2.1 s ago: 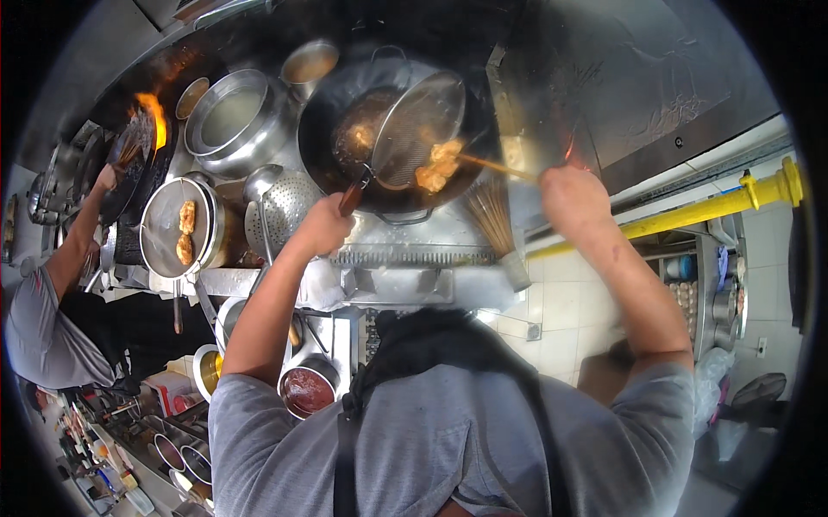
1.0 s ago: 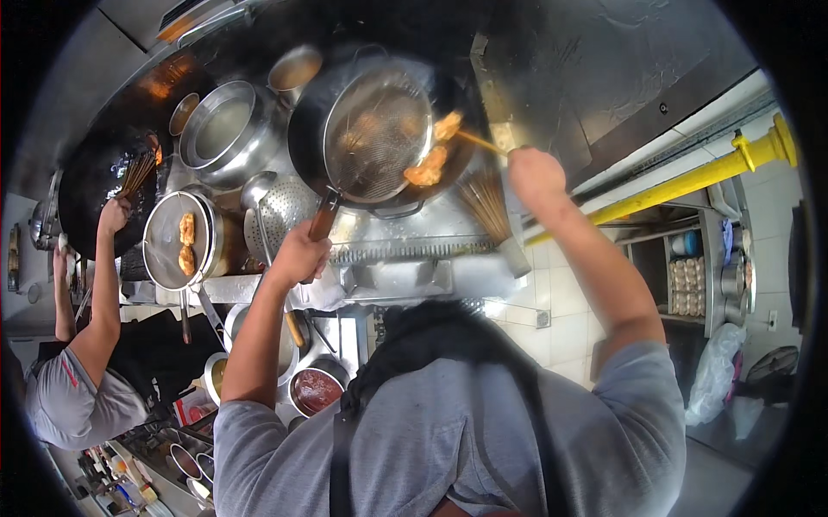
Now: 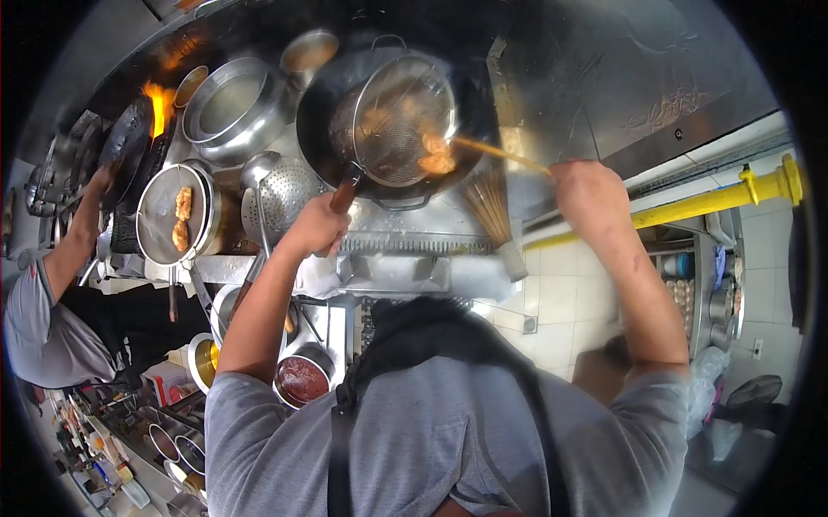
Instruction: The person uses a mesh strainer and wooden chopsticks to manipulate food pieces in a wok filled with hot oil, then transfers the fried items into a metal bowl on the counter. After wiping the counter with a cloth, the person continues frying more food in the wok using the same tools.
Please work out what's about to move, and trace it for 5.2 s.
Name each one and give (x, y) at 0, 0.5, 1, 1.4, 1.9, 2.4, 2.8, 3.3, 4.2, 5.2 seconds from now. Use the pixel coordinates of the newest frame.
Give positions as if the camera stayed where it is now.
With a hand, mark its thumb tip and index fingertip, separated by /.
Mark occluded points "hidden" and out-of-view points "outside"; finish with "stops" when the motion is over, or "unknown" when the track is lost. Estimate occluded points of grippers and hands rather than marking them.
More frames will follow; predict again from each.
mesh strainer with wooden handle: (404, 120) (406, 120) (403, 122) (410, 123) (418, 124) (411, 122) (423, 124) (411, 125) (420, 114) (401, 113)
long wooden chopsticks: (503, 155) (503, 161) (505, 144) (487, 144) (488, 151) (508, 179) (498, 170) (491, 157) (500, 161) (492, 168)
left hand: (347, 222)/(345, 213) (348, 223)/(347, 213) (348, 228)/(347, 217) (352, 230)/(352, 219) (345, 233)/(345, 220) (348, 224)/(348, 218) (355, 230)/(353, 221) (354, 236)/(355, 221) (352, 220)/(350, 206) (372, 193)/(370, 191)
right hand: (571, 187)/(568, 190) (574, 188)/(572, 192) (559, 159)/(555, 162) (525, 160)/(521, 163) (516, 177)/(514, 181) (585, 209)/(581, 213) (559, 176)/(558, 181) (540, 174)/(536, 176) (545, 200)/(544, 204) (526, 217)/(523, 217)

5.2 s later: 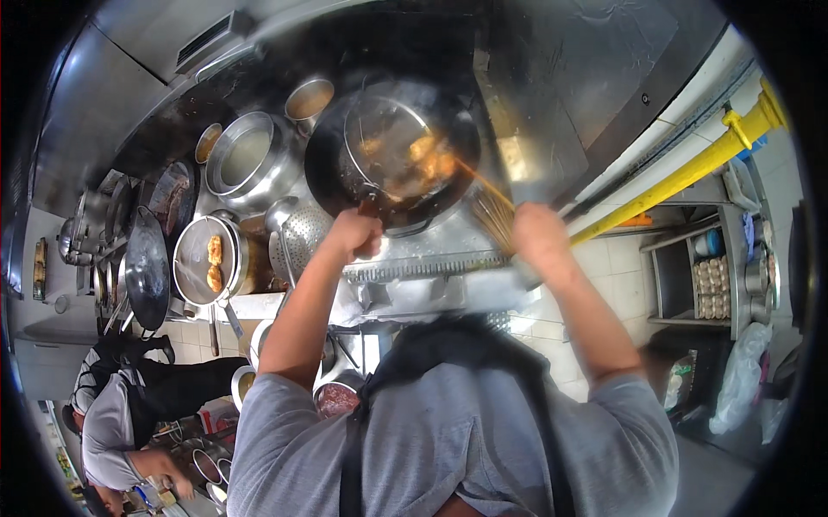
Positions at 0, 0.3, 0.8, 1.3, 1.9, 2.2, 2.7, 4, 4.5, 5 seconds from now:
mesh strainer with wooden handle: (393, 146) (399, 165) (290, 184) (155, 267) (176, 187) (328, 139) (396, 144) (387, 158) (389, 156) (401, 151)
long wooden chopsticks: (484, 182) (494, 168) (431, 148) (380, 163) (435, 148) (466, 154) (522, 153) (484, 170) stops
left hand: (380, 224)/(378, 223) (383, 240)/(388, 240) (307, 269)/(310, 268) (201, 340)/(201, 339) (226, 303)/(221, 296) (314, 226)/(308, 224) (372, 217)/(369, 218) (349, 237)/(347, 237) stops
right hand: (525, 224)/(524, 224) (545, 220)/(541, 219) (511, 187)/(504, 179) (455, 189)/(452, 179) (503, 187)/(498, 178) (531, 200)/(525, 192) (577, 207)/(574, 196) (553, 182)/(554, 188) (565, 182)/(564, 189) (543, 184)/(542, 187)

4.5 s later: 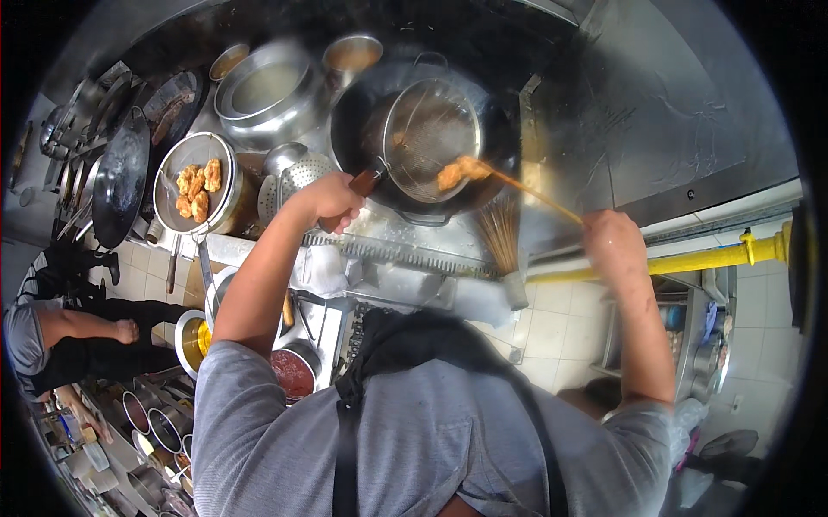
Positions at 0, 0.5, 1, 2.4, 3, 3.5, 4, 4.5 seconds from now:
mesh strainer with wooden handle: (432, 140) (449, 140) (438, 140) (438, 141) (439, 141) (455, 144) (441, 142) (439, 140)
long wooden chopsticks: (529, 191) (528, 193) (518, 179) (532, 199) (532, 209) (521, 202) (524, 190) (514, 189)
left hand: (364, 206)/(360, 203) (369, 210)/(365, 207) (360, 221)/(357, 217) (366, 223)/(362, 223) (365, 223)/(360, 224) (369, 230)/(369, 222) (366, 234)/(365, 226) (366, 234)/(362, 229)
right hand: (595, 231)/(590, 235) (577, 225)/(574, 226) (560, 213)/(555, 215) (593, 233)/(590, 236) (600, 244)/(595, 246) (581, 223)/(577, 226) (571, 212)/(566, 214) (549, 222)/(545, 224)

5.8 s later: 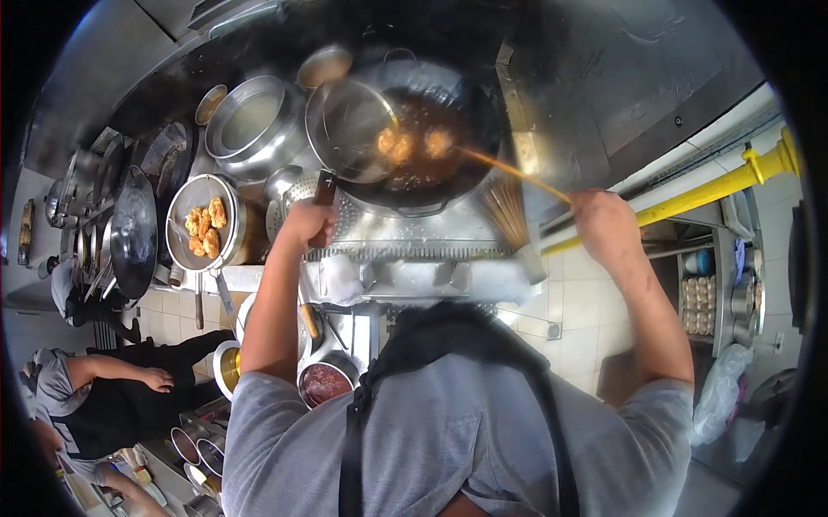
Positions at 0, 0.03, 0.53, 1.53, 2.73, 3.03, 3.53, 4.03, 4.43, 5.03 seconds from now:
mesh strainer with wooden handle: (352, 131) (353, 131) (388, 142) (411, 135) (429, 127) (389, 116) (265, 134) (367, 133) (394, 142) (388, 139)
long wooden chopsticks: (514, 172) (513, 173) (491, 171) (505, 168) (500, 171) (535, 167) (456, 158) (597, 208) (510, 233) outside
left hand: (333, 214)/(331, 218) (331, 217)/(329, 220) (347, 233)/(344, 231) (362, 235)/(359, 231) (366, 229)/(364, 225) (346, 224)/(343, 221) (287, 237)/(286, 241) (363, 215)/(362, 219) (351, 222)/(345, 219) (408, 490)/(410, 484)
right hand: (584, 209)/(580, 211) (583, 208)/(578, 210) (554, 196)/(548, 197) (567, 183)/(564, 184) (535, 199)/(534, 202) (592, 232)/(587, 220) (494, 216)/(488, 211) (602, 311)/(603, 302) (558, 338)/(553, 330) (421, 495)/(406, 497)

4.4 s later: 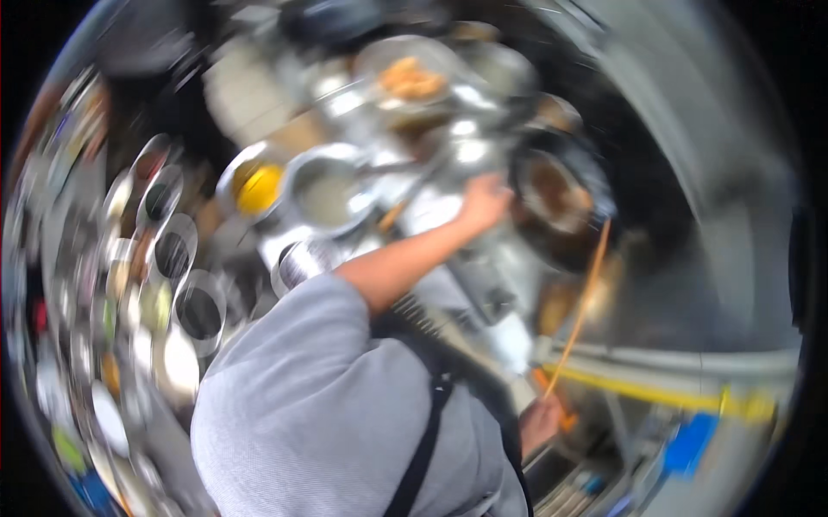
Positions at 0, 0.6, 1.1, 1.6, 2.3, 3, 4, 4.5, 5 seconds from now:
long wooden chopsticks: (581, 308) (237, 422) (201, 415) (163, 384) hidden hidden hidden hidden hidden
mesh strainer with metal handle: (408, 75) (408, 75) (408, 75) (408, 75) (408, 75) (576, 157) (412, 71) stops
left hand: (503, 199)/(494, 192) (289, 414)/(296, 411) (234, 445)/(240, 446) (179, 401)/(179, 403) (159, 431)/(155, 432) (335, 270)/(332, 260) (306, 290)/(308, 281) (334, 323)/(332, 315) (377, 305)/(377, 295)
right hand: (543, 397)/(541, 391) (304, 429)/(287, 418) (307, 409)/(301, 386) (336, 381)/(338, 364) (381, 167)/(361, 186) (593, 270)/(589, 277) (414, 282)/(409, 287) (443, 340)/(458, 330) (570, 208)/(567, 209)

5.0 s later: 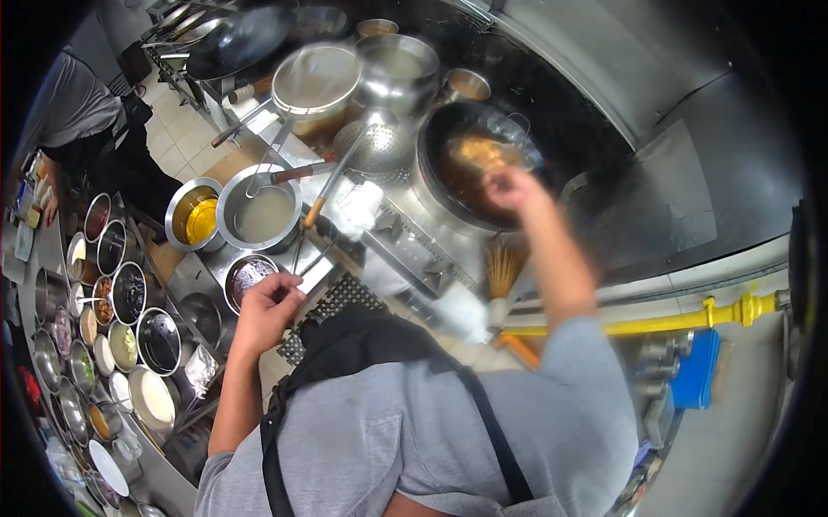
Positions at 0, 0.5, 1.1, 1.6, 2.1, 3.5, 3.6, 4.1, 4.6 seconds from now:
mesh strainer with wooden handle: (488, 155) (542, 135) (526, 124) (306, 76) (289, 86) (264, 146) stops
left hand: (300, 298)/(300, 290) (270, 298)/(271, 290) (245, 302)/(245, 296) (222, 309)/(219, 296) (227, 393)/(222, 388) outside outside outside outside
right hand: (491, 172)/(488, 174) (556, 191)/(557, 200) (548, 189)/(545, 194) (324, 127)/(322, 132) (272, 144)/(284, 128) outside/(257, 510) outside outside/(245, 516) (209, 511)/(217, 505)

